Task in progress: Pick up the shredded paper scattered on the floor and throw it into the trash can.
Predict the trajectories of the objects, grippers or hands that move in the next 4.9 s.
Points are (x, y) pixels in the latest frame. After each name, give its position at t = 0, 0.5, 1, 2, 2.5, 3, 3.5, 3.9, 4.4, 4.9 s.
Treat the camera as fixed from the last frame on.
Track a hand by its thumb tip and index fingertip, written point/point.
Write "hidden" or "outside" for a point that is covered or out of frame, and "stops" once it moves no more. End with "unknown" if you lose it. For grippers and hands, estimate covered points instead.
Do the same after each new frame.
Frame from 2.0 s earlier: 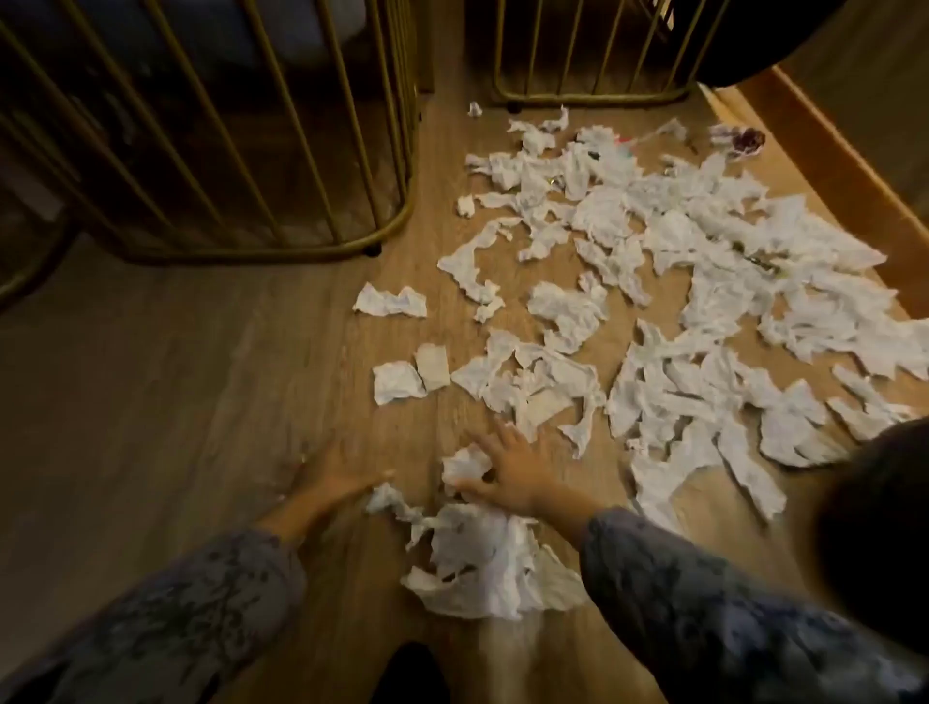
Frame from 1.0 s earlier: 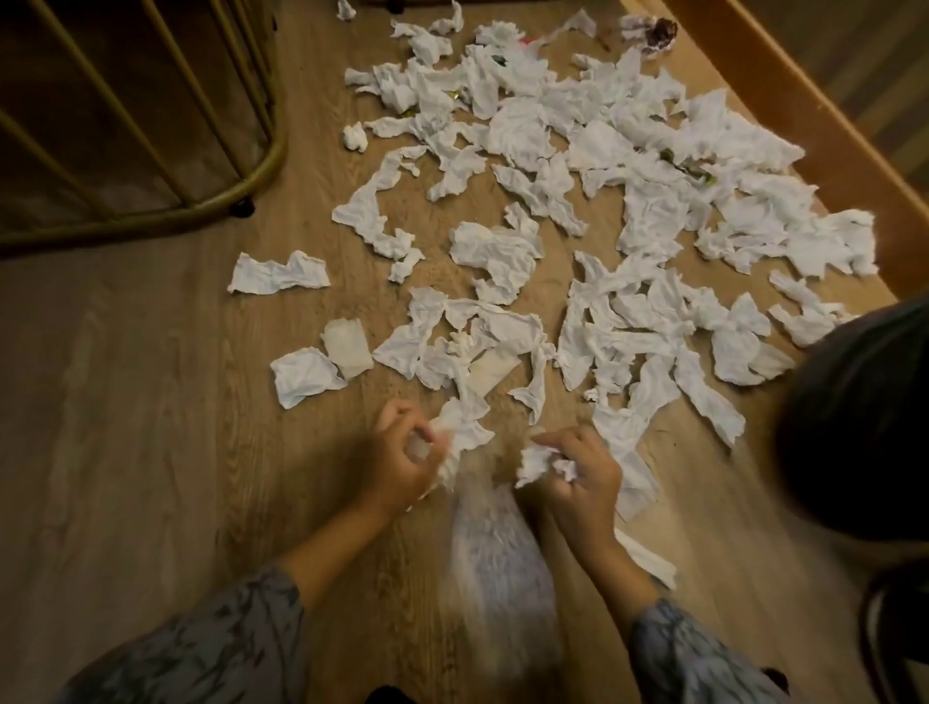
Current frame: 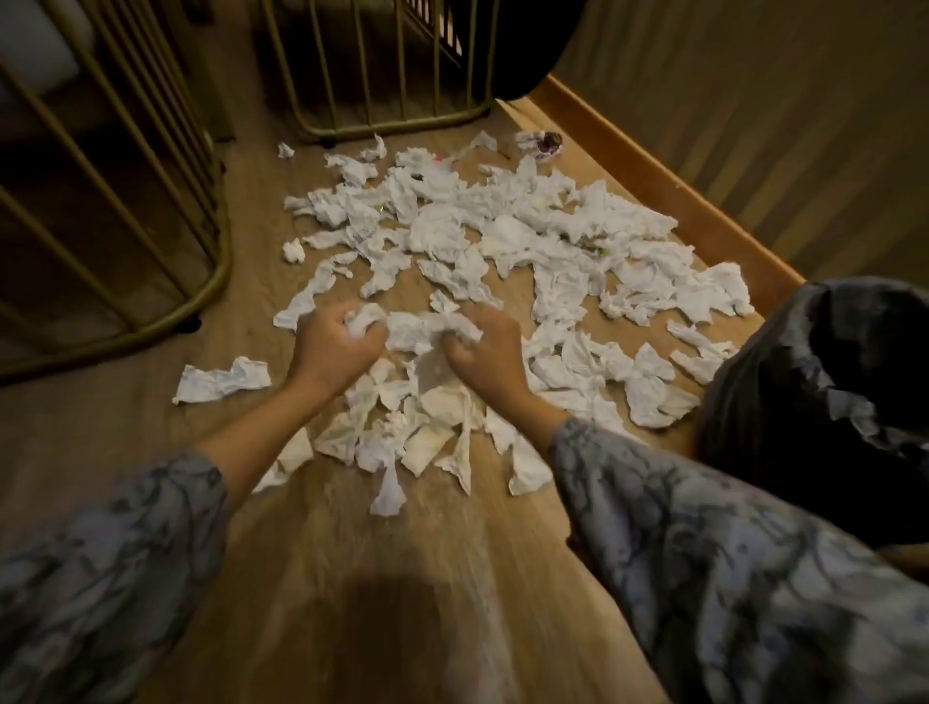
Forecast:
bunch of white tissue scraps: (428, 328) (530, 139) (783, 162) (838, 363) (860, 443) stops
small wad of white tissue: (366, 319) (454, 121) hidden hidden hidden hidden hidden hidden hidden hidden
bunch of white tissue scraps: (411, 428) (411, 428) (411, 428) (411, 428) (411, 428) (443, 490) (436, 409) (441, 460) (426, 468) (452, 480)
bunch of white tissue scraps: (566, 377) (566, 377) (566, 377) (566, 377) (566, 377) (524, 445) (561, 387) (531, 415) (477, 453) (534, 453)
left hand: (384, 324)/(367, 344) (416, 85)/(440, 150) (695, 94)/(674, 131) (702, 277)/(705, 254) (473, 443)/(453, 408) (479, 505)/(480, 501) (459, 396)/(452, 378) (470, 472)/(452, 462) (433, 473)/(432, 441) (459, 474)/(465, 447)
right hand: (449, 328)/(452, 342) (562, 74)/(566, 112) (846, 97)/(830, 150) (794, 229)/(800, 229) (552, 424)/(593, 388) (529, 481)/(527, 457) (571, 390)/(552, 374) (531, 440)/(532, 426) (485, 460)/(468, 411) (538, 458)/(538, 429)

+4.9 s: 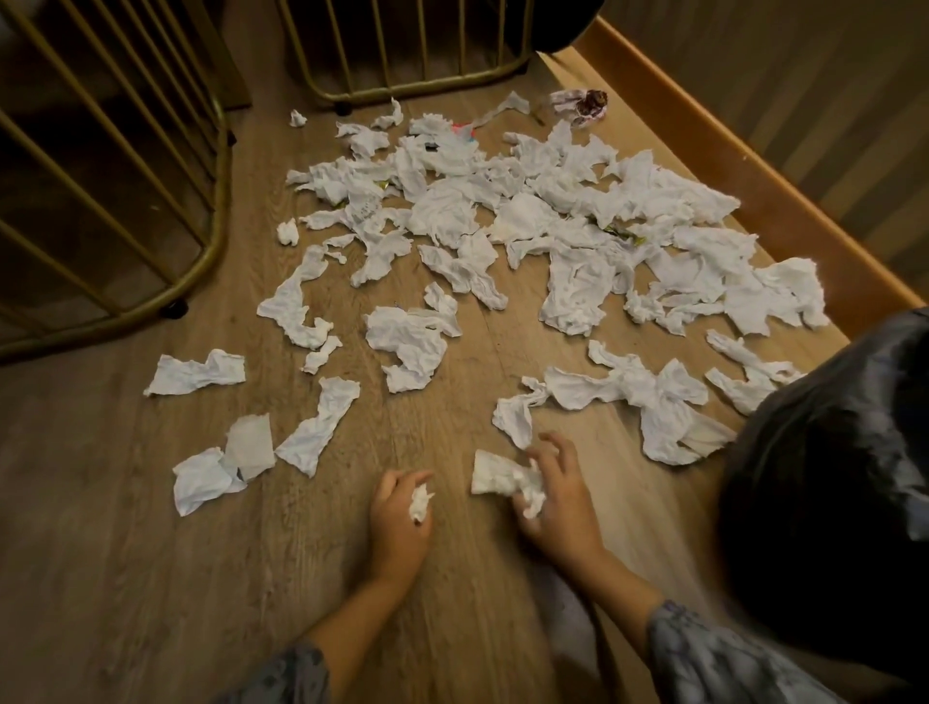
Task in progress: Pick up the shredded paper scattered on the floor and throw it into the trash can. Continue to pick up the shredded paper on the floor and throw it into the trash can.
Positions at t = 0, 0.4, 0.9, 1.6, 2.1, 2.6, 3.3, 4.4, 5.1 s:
bunch of white tissue scraps: (420, 502) (529, 411) (513, 356) outside hidden hidden hidden hidden hidden
bunch of white tissue scraps: (515, 482) (565, 480) (632, 406) outside outside hidden hidden hidden hidden
bunch of white tissue scraps: (206, 479) (206, 479) (206, 479) (206, 479) (206, 479) (206, 479) (223, 497) (228, 374) (286, 342)
bunch of white tissue scraps: (319, 425) (319, 425) (319, 425) (319, 425) (319, 425) (319, 425) (309, 449) (398, 360) (324, 363)
left hand: (425, 499)/(433, 470) (512, 445)/(538, 401) (522, 359)/(514, 347) outside outside (325, 291)/(328, 285) (234, 502)/(236, 508) (253, 376)/(236, 382) (287, 347)/(271, 340)
right hand: (515, 492)/(520, 455) (568, 487)/(562, 473) (632, 426)/(631, 395) outside outside (375, 291)/(385, 292) (309, 470)/(305, 466) (386, 358)/(390, 348) (307, 362)/(324, 349)

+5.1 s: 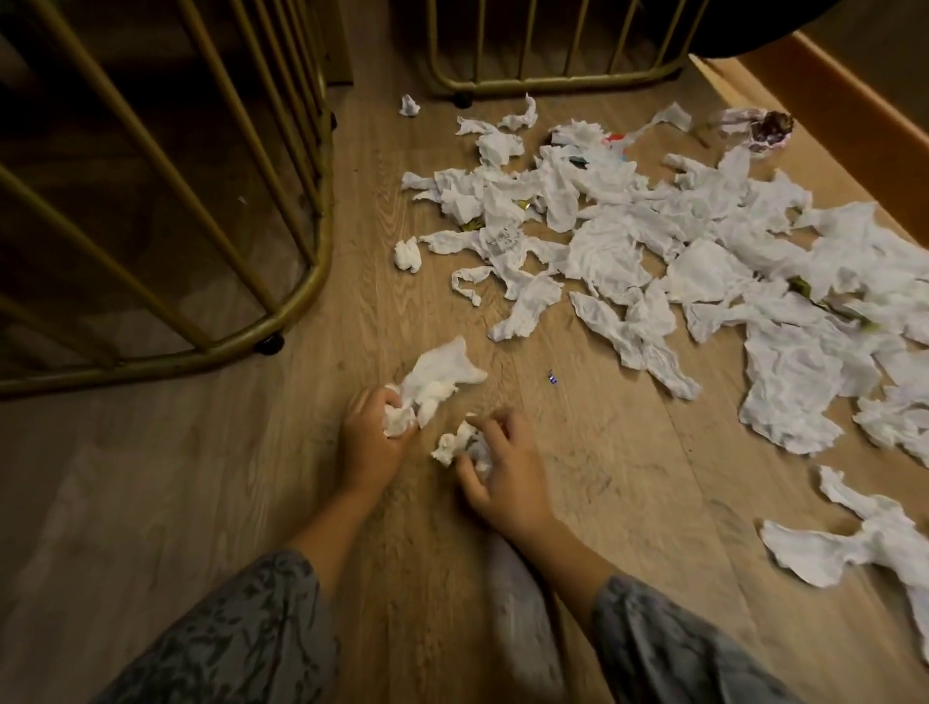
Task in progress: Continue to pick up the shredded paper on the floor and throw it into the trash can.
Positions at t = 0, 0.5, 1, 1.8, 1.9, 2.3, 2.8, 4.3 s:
bunch of white tissue scraps: (411, 404) (405, 441) (639, 131) outside outside hidden hidden hidden
bunch of white tissue scraps: (464, 444) (470, 470) (719, 469) outside outside hidden outside hidden
bunch of white tissue scraps: hidden hidden hidden hidden hidden hidden (879, 423) (724, 385)
bunch of white tissue scraps: (864, 549) (864, 549) (864, 549) (864, 549) (864, 549) (864, 549) (864, 549) (835, 480)
left hand: (418, 416)/(399, 406) (433, 447)/(409, 443) (545, 177)/(532, 179) outside outside unknown
right hand: (458, 454)/(469, 428) (467, 460)/(466, 447) (700, 160)/(734, 254) outside outside unknown

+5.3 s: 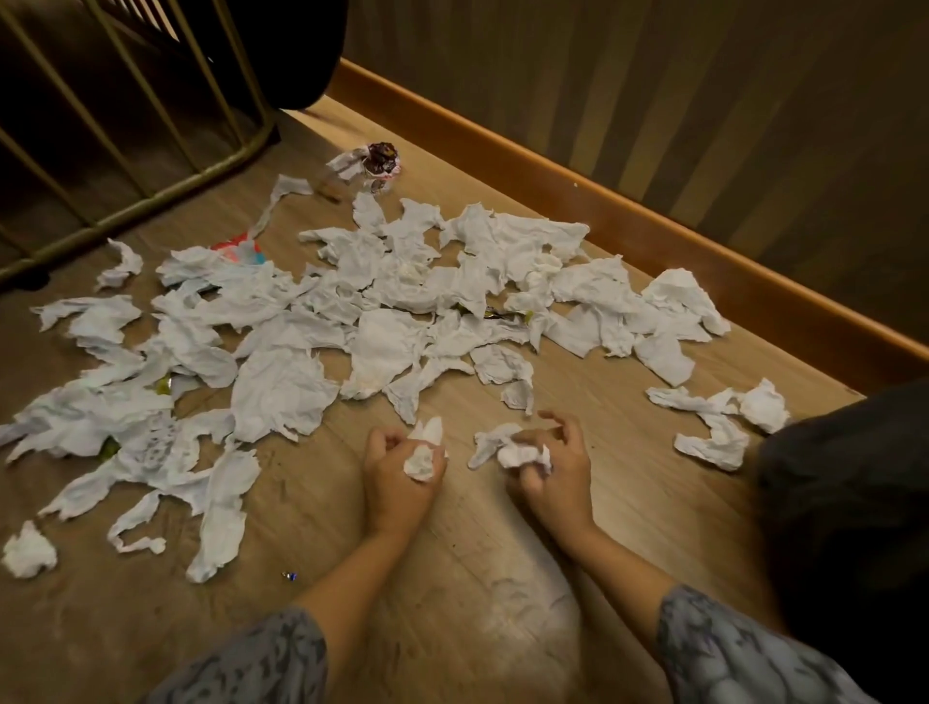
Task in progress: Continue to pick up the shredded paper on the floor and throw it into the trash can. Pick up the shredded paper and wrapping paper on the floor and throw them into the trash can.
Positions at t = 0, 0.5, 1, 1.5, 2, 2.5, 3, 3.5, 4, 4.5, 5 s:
bunch of white tissue scraps: (422, 453) (437, 452) (456, 460) (785, 330) outside hidden hidden hidden hidden hidden hidden
bunch of white tissue scraps: (515, 450) (508, 426) (563, 466) (864, 338) outside outside hidden hidden hidden hidden hidden
bunch of tissue with yellow wrapper: (501, 314) (501, 314) (501, 314) (501, 314) (501, 314) (501, 314) (501, 314) (501, 314) (492, 346) (499, 360) (482, 338)
bunch of white tissue scraps: (717, 421) (717, 421) (717, 421) (717, 421) (717, 421) (717, 421) (717, 421) (730, 408) (597, 377) (701, 385) (602, 375)
left hand: (442, 449)/(429, 457) (455, 450)/(442, 432) (469, 468)/(455, 466) (756, 321)/(736, 329) outside outside (519, 375)/(502, 350) (489, 389)/(488, 364) (476, 346)/(495, 323) (510, 350)/(494, 346) (494, 333)/(474, 317)
right hand: (528, 461)/(517, 446) (503, 446)/(491, 416) (551, 475)/(563, 476) (802, 317)/(862, 281) outside outside (622, 385)/(659, 363) (633, 396)/(697, 383) (591, 384)/(589, 364) (704, 377)/(716, 366) (603, 379)/(607, 369)

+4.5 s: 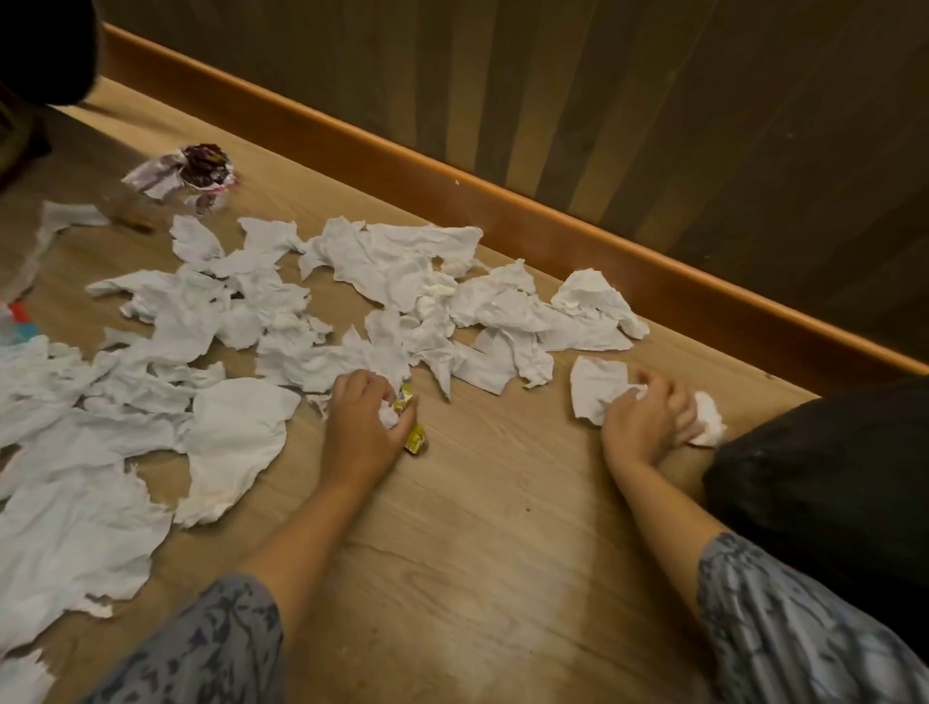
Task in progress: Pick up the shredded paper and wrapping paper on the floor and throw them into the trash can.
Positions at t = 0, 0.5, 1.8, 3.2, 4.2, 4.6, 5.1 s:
bunch of tissue with yellow wrapper: (399, 418) (374, 393) (373, 556) outside hidden hidden hidden
bunch of white tissue scraps: (631, 399) (525, 416) (572, 494) outside hidden hidden hidden
left hand: (411, 403)/(389, 403) (386, 386)/(358, 368) (374, 578)/(365, 555) unknown
right hand: (634, 391)/(644, 376) (527, 417)/(530, 408) (559, 521)/(539, 493) unknown

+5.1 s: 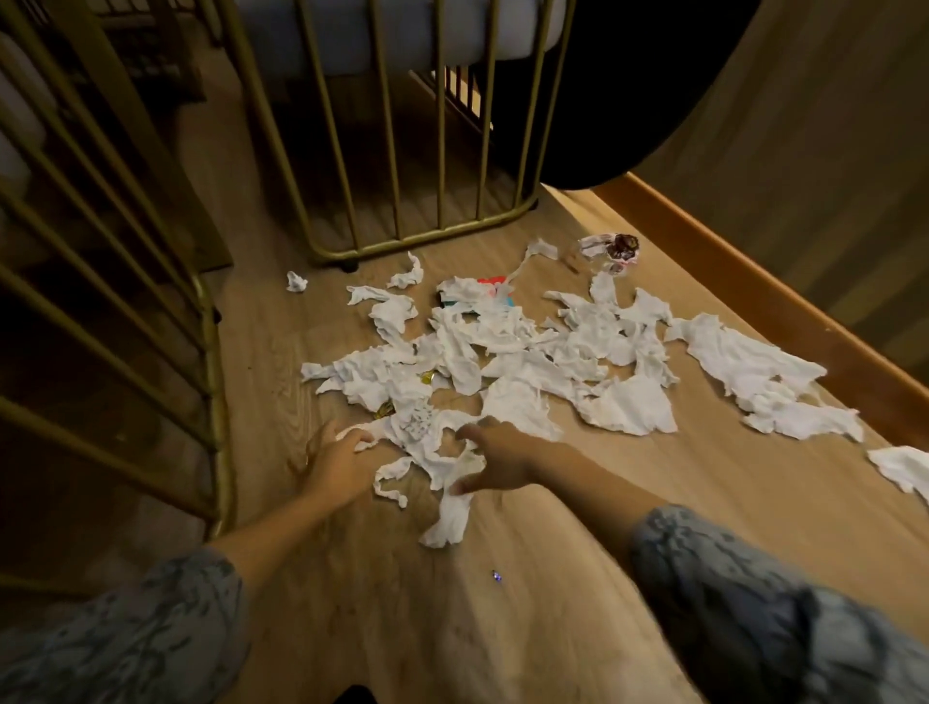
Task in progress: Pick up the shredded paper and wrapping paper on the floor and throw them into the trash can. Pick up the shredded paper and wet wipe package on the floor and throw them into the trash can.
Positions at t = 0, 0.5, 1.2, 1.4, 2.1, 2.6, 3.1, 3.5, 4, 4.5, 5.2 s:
bunch of white tissue scraps: (389, 464) (411, 468) (366, 417) (368, 440) (377, 427) (392, 449) (601, 311) outside outside hidden hidden
bunch of tissue and wrapper scraps: (501, 421) (465, 474) (512, 462) (511, 483) (424, 439) (459, 476) (742, 362) outside outside outside hidden
left hand: (380, 459)/(370, 438) (436, 471)/(427, 426) (372, 411)/(389, 396) (388, 427)/(376, 446) (376, 427)/(384, 401) (398, 450)/(402, 435) (631, 350)/(615, 325) outside outside outside (611, 323)/(608, 324)
right hand: (451, 487)/(456, 435) (426, 484)/(443, 473) (536, 433)/(511, 438) (489, 454)/(510, 470) (405, 443)/(408, 394) (441, 463)/(458, 470) (714, 356)/(727, 343) outside outside outside (665, 326)/(662, 355)

